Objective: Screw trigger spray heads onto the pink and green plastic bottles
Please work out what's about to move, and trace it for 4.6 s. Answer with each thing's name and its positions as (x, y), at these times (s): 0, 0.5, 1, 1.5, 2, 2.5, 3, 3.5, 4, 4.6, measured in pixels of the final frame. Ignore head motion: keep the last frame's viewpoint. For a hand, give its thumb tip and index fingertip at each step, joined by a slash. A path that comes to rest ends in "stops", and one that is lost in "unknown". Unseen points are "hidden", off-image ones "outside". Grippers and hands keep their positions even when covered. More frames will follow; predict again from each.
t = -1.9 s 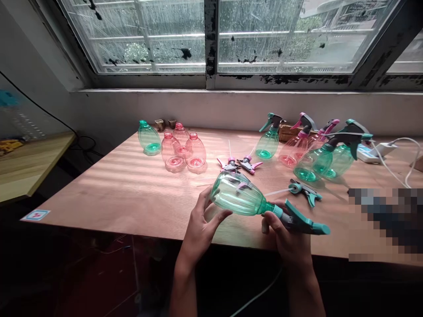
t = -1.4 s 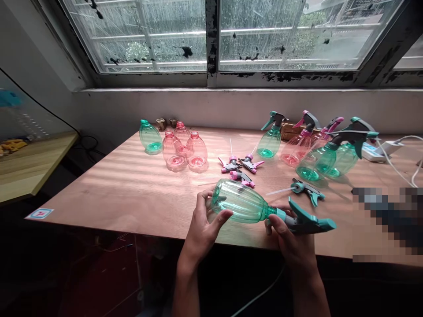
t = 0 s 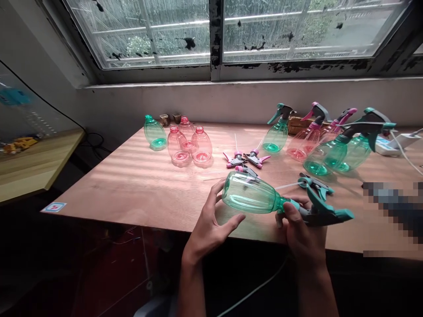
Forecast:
green plastic bottle: (251, 193) (250, 195) (244, 198) (242, 196) (246, 193) (248, 194) (245, 199) (252, 194) (247, 192) (247, 196)
teal and grey trigger spray head: (320, 210) (323, 216) (312, 215) (308, 214) (307, 211) (314, 209) (311, 214) (321, 208) (311, 209) (311, 213)
left hand: (243, 215)/(230, 181) (242, 212)/(231, 179) (242, 207)/(231, 179) (236, 205)/(223, 183) (237, 202)/(229, 175) (240, 209)/(228, 176) (234, 203)/(226, 189) (241, 210)/(228, 188) (240, 207)/(226, 176) (241, 208)/(229, 177)
right hand: (283, 202)/(287, 202) (284, 206)/(290, 205) (275, 206)/(280, 206) (274, 207)/(278, 205) (273, 204)/(276, 202) (281, 201)/(283, 202) (276, 207)/(278, 204) (288, 201)/(287, 201) (280, 202)/(280, 202) (279, 202)/(278, 202)

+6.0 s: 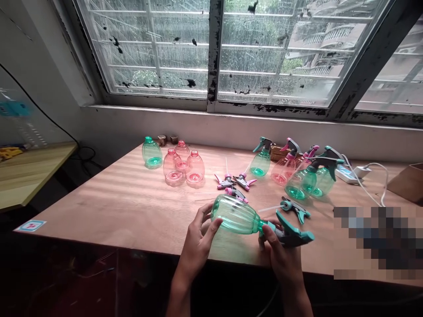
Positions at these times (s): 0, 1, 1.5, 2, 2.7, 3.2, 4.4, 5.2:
teal and grey trigger spray head: (289, 232) (293, 235) (288, 239) (298, 234) (289, 237) (287, 236) (293, 239) (291, 242)
left hand: (220, 218)/(217, 205) (228, 225)/(224, 202) (220, 217)/(218, 211) (228, 227)/(223, 205) (230, 228)/(222, 204) (231, 230)/(219, 206) (228, 227)/(223, 203) (223, 221)/(219, 211)
right hand: (262, 224)/(262, 225) (266, 225)/(266, 225) (260, 228)/(263, 229) (269, 224)/(270, 222) (262, 227)/(265, 224) stops

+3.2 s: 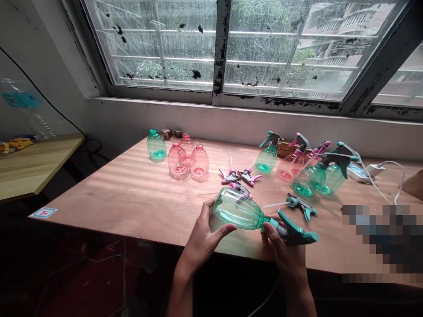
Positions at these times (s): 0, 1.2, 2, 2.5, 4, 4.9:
teal and grey trigger spray head: (291, 232) (298, 234) (296, 237) (300, 234) (293, 233) (299, 231)
left hand: (234, 223)/(223, 200) (231, 221)/(227, 196) (227, 214)/(223, 204) (232, 224)/(222, 194) (234, 221)/(222, 197) (232, 220)/(226, 196)

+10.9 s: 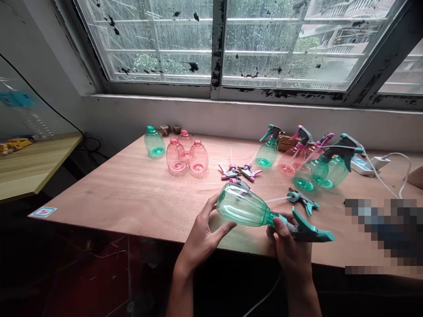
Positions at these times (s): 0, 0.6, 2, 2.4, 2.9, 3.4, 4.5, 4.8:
teal and grey trigger spray head: (305, 229) (301, 230) (298, 231) (296, 231) (298, 229) (292, 231) (301, 228) (294, 230)
left hand: (236, 221)/(227, 193) (234, 218)/(228, 192) (233, 220)/(225, 189) (234, 221)/(224, 190) (236, 222)/(228, 192) (231, 214)/(225, 193) (237, 222)/(224, 193) (231, 216)/(220, 198)
right hand: (273, 217)/(273, 218) (270, 217)/(271, 220) (268, 216)/(268, 219) (267, 218)/(269, 216) (268, 218)/(268, 218) (264, 219)/(266, 217) (272, 215)/(269, 216) (267, 218)/(265, 219)

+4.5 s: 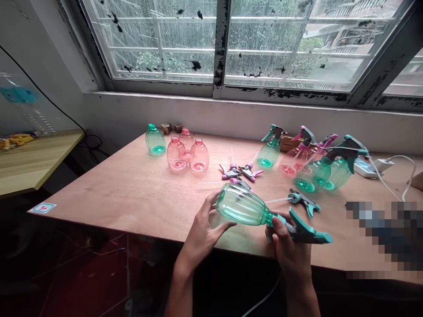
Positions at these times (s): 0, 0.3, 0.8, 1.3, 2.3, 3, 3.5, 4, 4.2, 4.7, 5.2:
left hand: (237, 222)/(224, 192) (231, 215)/(221, 197) (238, 224)/(224, 197) (233, 219)/(228, 191) (233, 218)/(224, 194) (234, 219)/(229, 192) (238, 224)/(225, 196) (237, 224)/(223, 202) (239, 226)/(226, 199) (237, 225)/(227, 196) (236, 220)/(230, 192)

